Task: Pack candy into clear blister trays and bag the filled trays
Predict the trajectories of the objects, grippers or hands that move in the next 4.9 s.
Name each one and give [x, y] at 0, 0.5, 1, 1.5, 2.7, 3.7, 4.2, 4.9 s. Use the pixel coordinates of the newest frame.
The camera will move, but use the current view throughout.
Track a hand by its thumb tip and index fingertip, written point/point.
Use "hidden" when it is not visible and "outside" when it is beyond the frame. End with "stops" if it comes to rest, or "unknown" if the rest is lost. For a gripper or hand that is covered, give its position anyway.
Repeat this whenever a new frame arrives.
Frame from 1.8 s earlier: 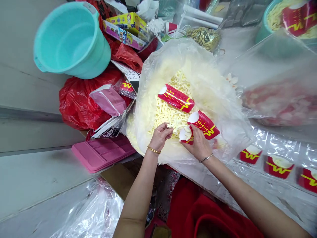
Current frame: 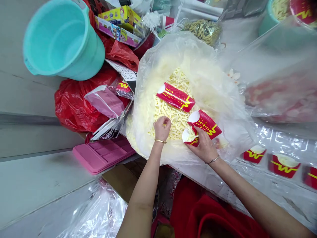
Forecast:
red paper fry carton: [191, 138] [191, 138] [190, 138] [200, 151] outside hidden hidden hidden
red paper fry carton: hidden hidden hidden hidden hidden hidden [198, 124] [201, 142]
left hand: [170, 121]/[170, 122] [180, 117]/[177, 118] [185, 132]/[183, 127] [198, 155]/[202, 152] outside [262, 149]/[255, 142] [192, 120]/[190, 121] [175, 137]/[179, 129]
right hand: [187, 143]/[194, 127] [188, 144]/[194, 128] [186, 142]/[193, 127] [197, 154]/[203, 139] outside outside [195, 130]/[206, 112] [196, 148]/[206, 130]

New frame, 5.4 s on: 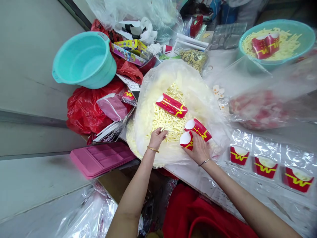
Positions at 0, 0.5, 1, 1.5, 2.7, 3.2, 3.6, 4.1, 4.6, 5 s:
red paper fry carton: [187, 140] [180, 139] [180, 141] [182, 138] [180, 138] [182, 137] stops
left hand: [167, 131]/[166, 133] [176, 137]/[176, 135] [179, 132]/[177, 131] [165, 130]/[161, 127] [177, 133]/[176, 132] [179, 134]/[181, 136] [175, 132]/[178, 130] [165, 126]/[164, 127] [169, 128]/[169, 129] [170, 129]/[172, 130]
right hand: [183, 146]/[191, 131] [179, 142]/[182, 128] [181, 145]/[180, 131] [179, 144]/[185, 129] [180, 143]/[181, 129] [180, 141]/[181, 129] [180, 142]/[185, 128] stops

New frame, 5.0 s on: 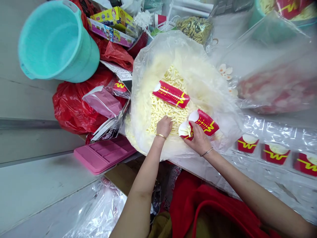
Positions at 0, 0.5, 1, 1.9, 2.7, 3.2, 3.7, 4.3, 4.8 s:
red paper fry carton: [186, 131] [185, 133] [201, 144] outside outside hidden hidden hidden hidden
left hand: [171, 122]/[173, 123] [183, 132]/[182, 130] [198, 147]/[201, 141] outside outside outside [194, 119]/[188, 116] [193, 122]/[189, 119] [170, 118]/[169, 121]
right hand: [183, 137]/[189, 122] [183, 139]/[187, 123] [195, 149]/[202, 133] outside outside unknown

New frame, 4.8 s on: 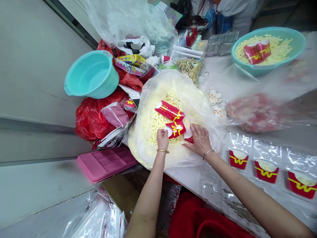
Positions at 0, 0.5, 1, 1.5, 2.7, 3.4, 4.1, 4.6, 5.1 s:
red paper fry carton: [189, 135] [190, 141] [185, 153] [174, 146] [181, 150] [182, 150] [177, 148] [185, 154] [186, 151]
left hand: [168, 130]/[167, 133] [162, 133]/[161, 129] [160, 138]/[159, 138] [169, 138]/[168, 137] [177, 149]/[179, 149] [168, 139]/[166, 140] [173, 145]/[171, 147] [185, 155]/[185, 160] [168, 144]/[170, 143]
right hand: [185, 142]/[191, 125] [184, 147]/[192, 129] [179, 160]/[185, 141] [171, 152]/[175, 137] [179, 155]/[180, 141] [180, 156]/[183, 140] [175, 154]/[178, 138] [183, 159]/[181, 146] [184, 158]/[187, 143]

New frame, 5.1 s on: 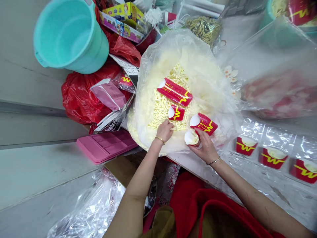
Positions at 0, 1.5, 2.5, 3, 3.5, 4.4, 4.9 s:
red paper fry carton: [192, 138] [261, 148] outside hidden hidden hidden hidden
red paper fry carton: [176, 113] hidden hidden hidden [182, 115] [196, 142] [181, 134]
left hand: [171, 130]/[173, 128] [266, 161]/[271, 155] outside outside [181, 119]/[177, 116] [181, 124]/[179, 122] [172, 124]/[172, 122]
right hand: [190, 144]/[194, 129] [254, 151]/[263, 137] outside unknown

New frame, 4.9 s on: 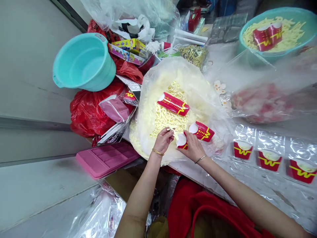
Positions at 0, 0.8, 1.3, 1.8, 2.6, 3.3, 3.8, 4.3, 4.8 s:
red paper fry carton: [182, 141] [187, 139] [187, 140] [189, 140] [182, 137] [189, 138] [183, 137] [188, 137] [188, 136]
left hand: [174, 132]/[173, 131] [178, 135]/[177, 134] [184, 136]/[184, 136] [179, 135]/[183, 130] [179, 134]/[178, 134] [174, 127]/[174, 125] [182, 134]/[182, 134] [177, 123]/[174, 122] [173, 126]/[172, 128]
right hand: [179, 147]/[184, 131] [183, 144]/[188, 130] [183, 144]/[188, 131] [185, 145]/[191, 131] [179, 142]/[182, 127] [185, 143]/[191, 129] [181, 142]/[184, 128] [184, 142]/[191, 127] [185, 141]/[191, 128]

